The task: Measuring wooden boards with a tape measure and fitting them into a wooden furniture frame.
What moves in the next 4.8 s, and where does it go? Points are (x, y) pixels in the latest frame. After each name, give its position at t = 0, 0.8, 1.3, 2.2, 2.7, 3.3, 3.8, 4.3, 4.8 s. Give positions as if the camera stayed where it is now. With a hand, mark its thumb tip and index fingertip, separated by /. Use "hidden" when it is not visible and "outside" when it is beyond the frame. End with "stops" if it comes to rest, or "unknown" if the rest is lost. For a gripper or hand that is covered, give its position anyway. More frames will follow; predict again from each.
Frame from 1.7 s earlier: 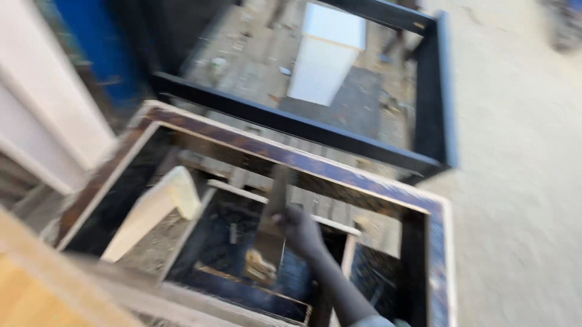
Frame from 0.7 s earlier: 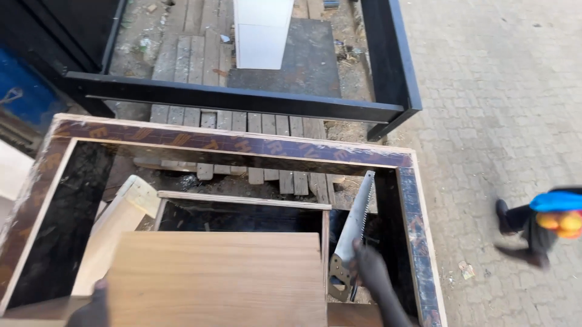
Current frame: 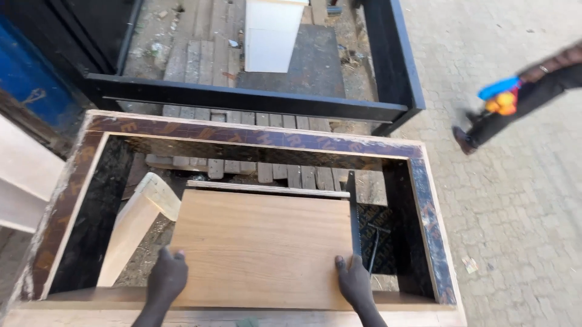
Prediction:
light brown plywood panel: (264, 248) (252, 257) (250, 251) (258, 249) (277, 245) (269, 245) (260, 249) (249, 249) (245, 248)
left hand: (182, 248)/(171, 245) (158, 270)/(161, 268) (145, 276)/(153, 271) unknown
right hand: (340, 254)/(348, 265) (345, 265)/(345, 279) (337, 274)/(339, 281) (346, 285)/(357, 276) (368, 285)/(365, 274) (363, 284)/(352, 278) (337, 264)/(343, 267) (333, 263)/(337, 269) (330, 262)/(332, 276)

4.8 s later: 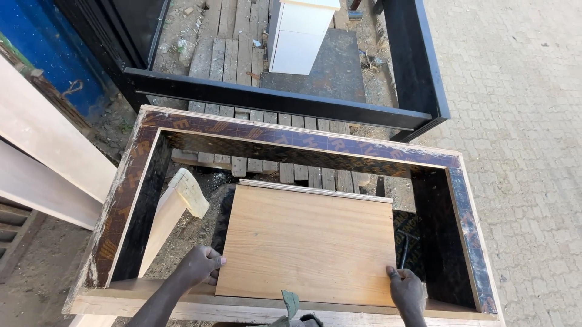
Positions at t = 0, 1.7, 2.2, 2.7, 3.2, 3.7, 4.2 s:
light brown plywood panel: (309, 245) (305, 246) (320, 240) (300, 244) (312, 243) (308, 245) (302, 247)
left hand: (225, 259)/(223, 263) (216, 271)/(214, 272) unknown
right hand: (390, 263)/(391, 277) (389, 284)/(395, 274) (406, 288)/(404, 280) (406, 287)/(402, 288) (390, 284)/(388, 282) (388, 285)/(396, 281) (388, 284)/(397, 278)

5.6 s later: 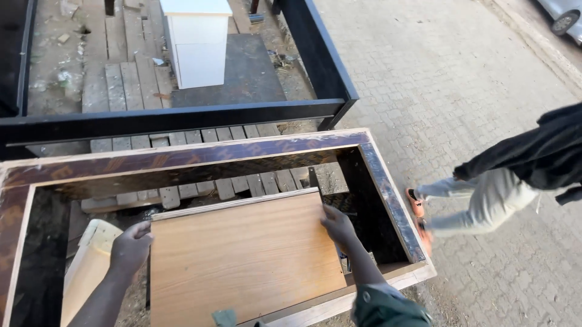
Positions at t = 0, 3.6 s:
left hand: (152, 235)/(150, 221) (164, 317)/outside
right hand: (323, 221)/(315, 211) (341, 262)/(345, 267)

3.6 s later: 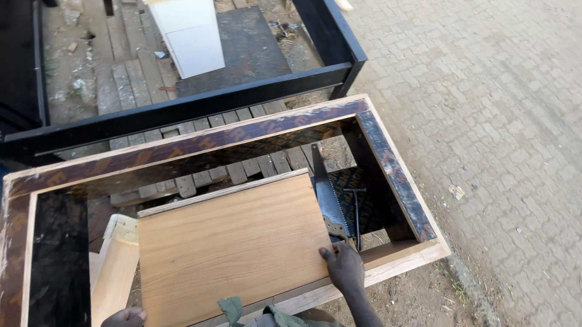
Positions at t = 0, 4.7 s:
light brown plywood panel: (232, 250) outside

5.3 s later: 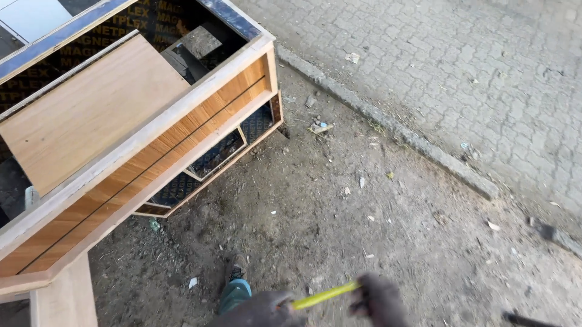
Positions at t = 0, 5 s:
left hand: (296, 308)/(297, 298) outside

